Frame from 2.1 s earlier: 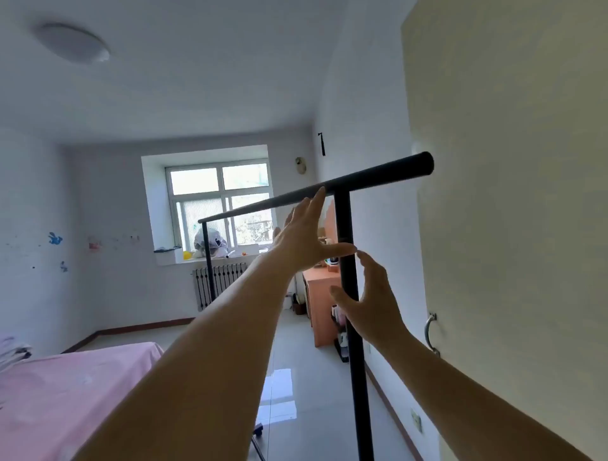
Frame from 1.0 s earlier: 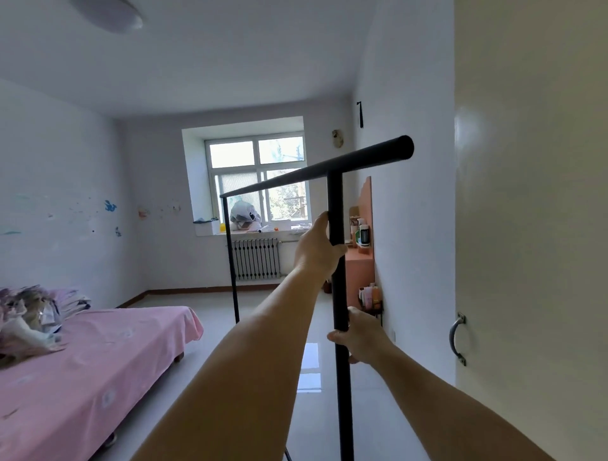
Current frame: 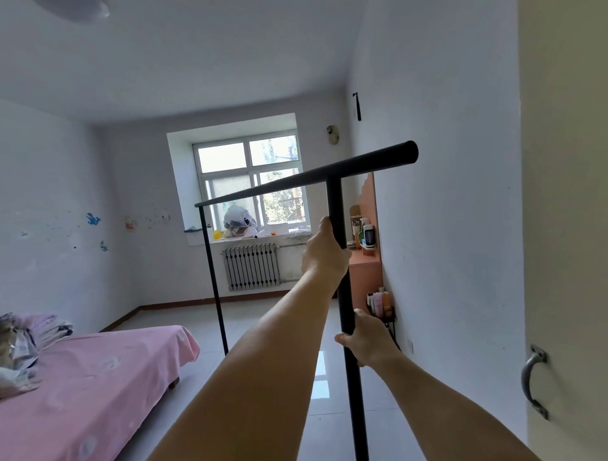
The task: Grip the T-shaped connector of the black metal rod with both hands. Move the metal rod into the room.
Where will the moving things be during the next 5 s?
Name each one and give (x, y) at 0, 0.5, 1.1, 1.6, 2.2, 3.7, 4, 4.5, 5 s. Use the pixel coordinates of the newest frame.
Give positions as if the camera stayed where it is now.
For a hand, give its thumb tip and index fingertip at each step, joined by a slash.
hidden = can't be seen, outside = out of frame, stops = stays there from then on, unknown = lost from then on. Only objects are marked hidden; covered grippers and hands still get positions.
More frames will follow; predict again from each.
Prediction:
black metal clothes rack: (338, 233) (332, 238) (339, 235) (337, 233) (330, 246) (288, 240) (281, 232) (276, 224) (277, 220)
left hand: (347, 250)/(331, 220) (355, 211)/(303, 170) (346, 204)/(306, 171) (344, 203)/(307, 172) (341, 210)/(301, 174) (293, 212)/(268, 183) (285, 211)/(265, 178) (280, 208)/(269, 189) (278, 205)/(271, 192)
right hand: (334, 333)/(347, 318) (328, 325)/(339, 313) (335, 329)/(344, 307) (333, 319)/(343, 300) (334, 345)/(342, 320) (287, 316)/(287, 319) (279, 299)/(279, 300) (275, 277)/(276, 277) (276, 263)/(277, 262)

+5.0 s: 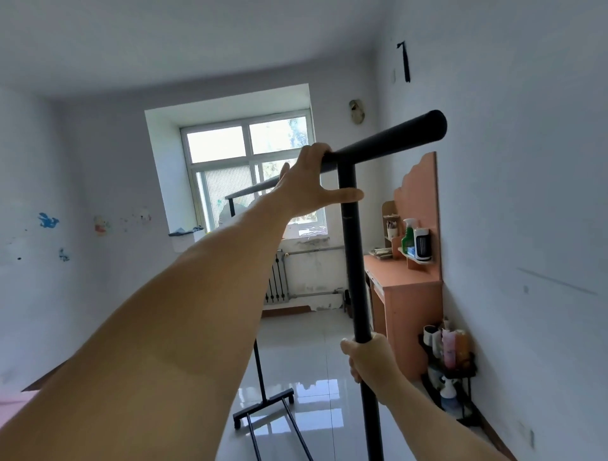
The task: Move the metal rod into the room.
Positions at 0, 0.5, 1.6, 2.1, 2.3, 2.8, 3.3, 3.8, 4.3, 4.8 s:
black metal clothes rack: (351, 236) (337, 219) (324, 207) (317, 207) (318, 205) (319, 204) (313, 203) (304, 204) (297, 204) (285, 205)
left hand: (360, 192)/(334, 157) (340, 192)/(330, 172) (326, 191)/(318, 180) (319, 192)/(312, 185) (321, 192)/(313, 185) (322, 192)/(313, 187) (314, 192)/(307, 188) (306, 193)/(297, 189) (299, 194)/(290, 190) (287, 196)/(278, 192)
right hand: (343, 350)/(349, 353) (332, 298)/(336, 296) (322, 252)/(325, 249) (315, 244)/(318, 242) (317, 240)/(320, 238) (317, 235)/(321, 231) (312, 231)/(316, 228) (304, 229)/(308, 226) (297, 228)/(301, 225) (285, 227)/(289, 224)

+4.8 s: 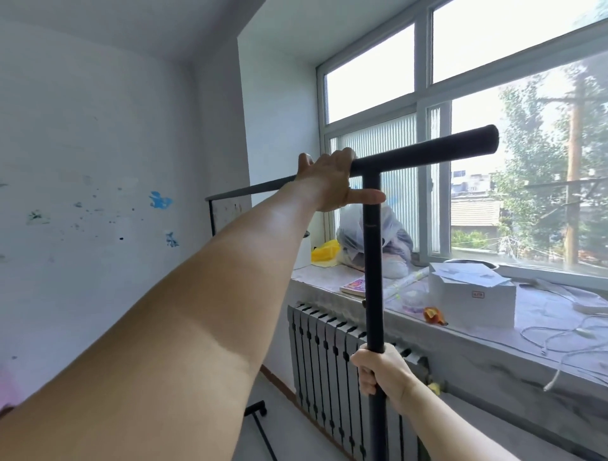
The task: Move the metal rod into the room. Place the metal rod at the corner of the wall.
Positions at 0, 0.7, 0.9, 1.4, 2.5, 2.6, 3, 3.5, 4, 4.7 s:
black metal clothes rack: (372, 245) (330, 229) (325, 226) (304, 223) (244, 221) (240, 221) (230, 220) (221, 220) (212, 219) (202, 219)
left hand: (384, 192)/(351, 168) (337, 194)/(317, 183) (332, 195)/(313, 186) (310, 197)/(295, 189) (248, 202)/(237, 196) (244, 203)/(232, 196) (233, 203)/(222, 197) (223, 204)/(212, 198) (214, 205)/(203, 200) (205, 206)/(193, 200)
right hand: (351, 365)/(368, 369) (320, 306)/(332, 303) (317, 295)/(327, 292) (298, 281)/(308, 277) (241, 263)/(247, 261) (237, 262)/(243, 260) (227, 258)/(233, 255) (218, 254)/(225, 252) (209, 251)/(215, 248) (201, 248)/(206, 245)

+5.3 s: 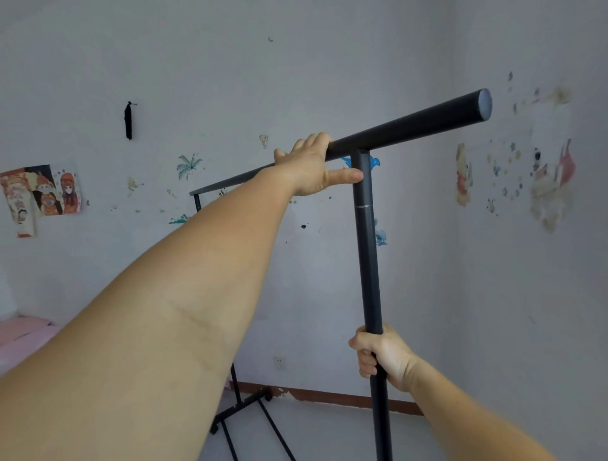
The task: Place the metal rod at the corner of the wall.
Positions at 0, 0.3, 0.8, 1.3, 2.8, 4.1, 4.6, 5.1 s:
black metal clothes rack: (366, 230) (379, 237) (376, 230) (345, 222) (392, 201) (404, 194) (401, 187) (402, 188)
left hand: (363, 174)/(333, 156) (374, 170)/(333, 154) (377, 172)/(337, 150) (340, 178)/(312, 153) (364, 181)/(362, 154) (353, 166)/(361, 160) (352, 165)/(362, 158) (358, 172)/(367, 162)
right hand: (350, 348)/(369, 348) (359, 365)/(383, 367) (361, 349)/(379, 351) (337, 314)/(346, 314) (382, 251)/(389, 260) (397, 230)/(400, 236) (395, 219)/(398, 226) (396, 219)/(398, 225)

